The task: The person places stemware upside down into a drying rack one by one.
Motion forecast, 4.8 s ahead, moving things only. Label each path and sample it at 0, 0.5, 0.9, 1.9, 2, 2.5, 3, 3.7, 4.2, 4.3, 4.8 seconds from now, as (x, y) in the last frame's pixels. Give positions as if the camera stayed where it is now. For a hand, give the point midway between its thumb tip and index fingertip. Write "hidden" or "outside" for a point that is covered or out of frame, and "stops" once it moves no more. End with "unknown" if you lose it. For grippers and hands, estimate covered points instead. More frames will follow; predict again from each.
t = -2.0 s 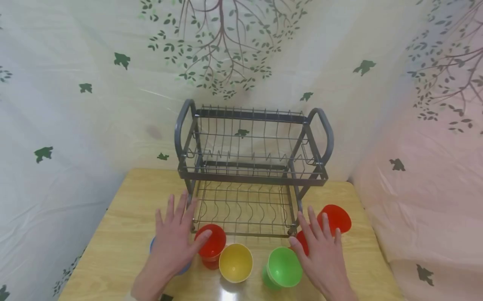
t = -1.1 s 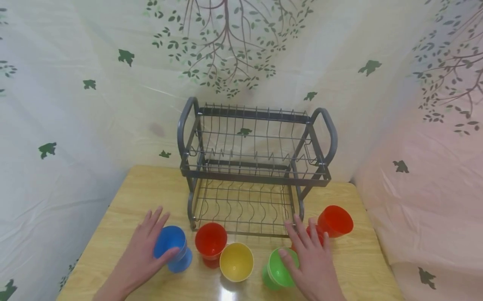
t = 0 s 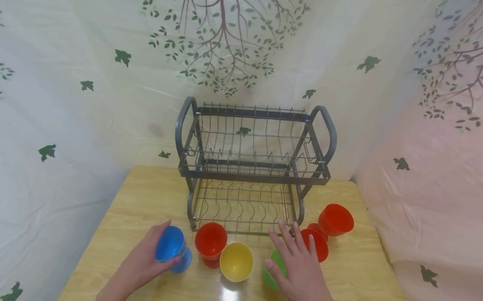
blue plastic goblet: (173, 247) (154, 247) (138, 242) (196, 232) (203, 231) (224, 227) (236, 226) (245, 220) (253, 223) (255, 223) (259, 226)
left hand: (179, 239) (154, 236) (127, 232) (173, 216) (181, 218) (203, 219) (213, 215) (218, 214) (227, 220) (228, 221) (232, 223)

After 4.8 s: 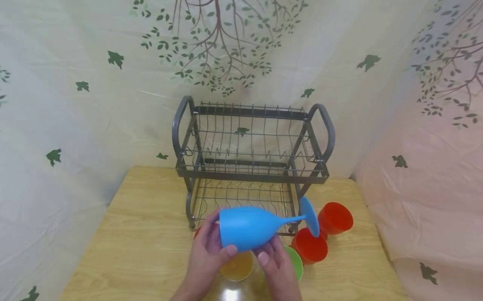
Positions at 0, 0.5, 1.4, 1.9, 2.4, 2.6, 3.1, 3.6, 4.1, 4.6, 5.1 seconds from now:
blue plastic goblet: (258, 227) (261, 227) (299, 222) (329, 203) (335, 173) (336, 162) (322, 132) (311, 120) (304, 116) (295, 124) (296, 126)
left hand: (231, 224) (233, 225) (222, 226) (205, 223) (204, 225) (207, 227) (213, 233) stops
right hand: (262, 232) (267, 227) (299, 225) (327, 208) (336, 180) (337, 168) (324, 139) (314, 126) (306, 121) (299, 130) (301, 131)

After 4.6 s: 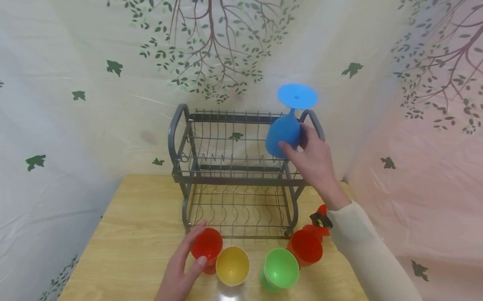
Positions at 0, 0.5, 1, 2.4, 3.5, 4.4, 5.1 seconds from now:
left hand: (208, 238) (208, 238) (208, 238) (208, 236) (199, 235) (213, 241) (217, 246)
right hand: (290, 134) (292, 134) (293, 135) (324, 178) (308, 226) (292, 234) (287, 236)

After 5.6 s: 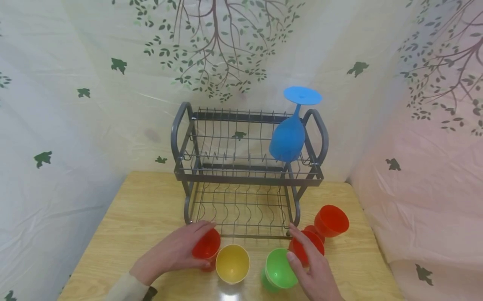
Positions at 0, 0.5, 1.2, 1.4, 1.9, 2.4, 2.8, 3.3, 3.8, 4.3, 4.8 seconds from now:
red plastic goblet: (207, 247) (198, 246) (174, 245) (166, 245) (167, 243) (172, 235) (189, 235) (204, 236) (217, 234) (226, 229) (238, 227)
left hand: (214, 244) (203, 242) (175, 239) (165, 237) (154, 232) (155, 226) (168, 225) (182, 224) (196, 224) (203, 221) (215, 221)
right hand: (288, 238) (286, 237) (282, 238) (282, 239) (283, 238) (284, 236) (284, 237) (284, 238) (284, 240) (280, 243) (269, 242)

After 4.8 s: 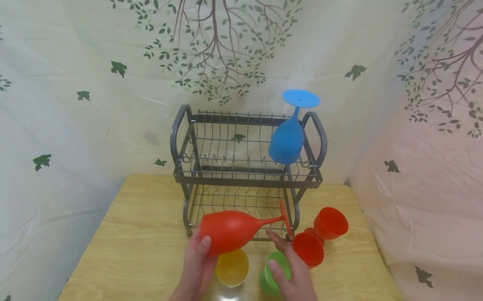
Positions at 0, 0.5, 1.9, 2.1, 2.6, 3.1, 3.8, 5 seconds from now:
red plastic goblet: (237, 229) (241, 229) (250, 225) (251, 225) (260, 220) (271, 206) (281, 163) (254, 122)
left hand: (215, 223) (219, 223) (228, 223) (229, 224) (218, 224) (205, 227) (198, 230) (198, 232)
right hand: (269, 243) (263, 235) (259, 224) (259, 223) (268, 218) (276, 205) (283, 167) (258, 121)

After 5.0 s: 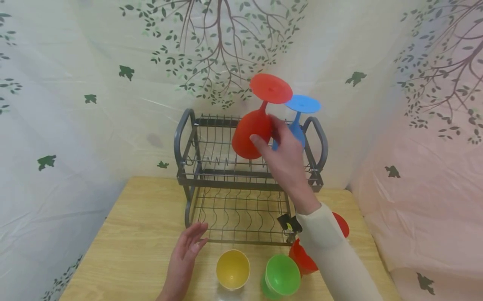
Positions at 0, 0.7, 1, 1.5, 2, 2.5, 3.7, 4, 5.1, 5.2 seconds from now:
red plastic goblet: (256, 126) (253, 130) (253, 132) stops
left hand: (200, 233) (200, 233) (200, 233) (200, 232) (199, 233) (180, 208) (185, 169) (187, 171) stops
right hand: (260, 125) (256, 130) (256, 132) (256, 135) (257, 134) (270, 139) (317, 207) (333, 214) (341, 226) (340, 228)

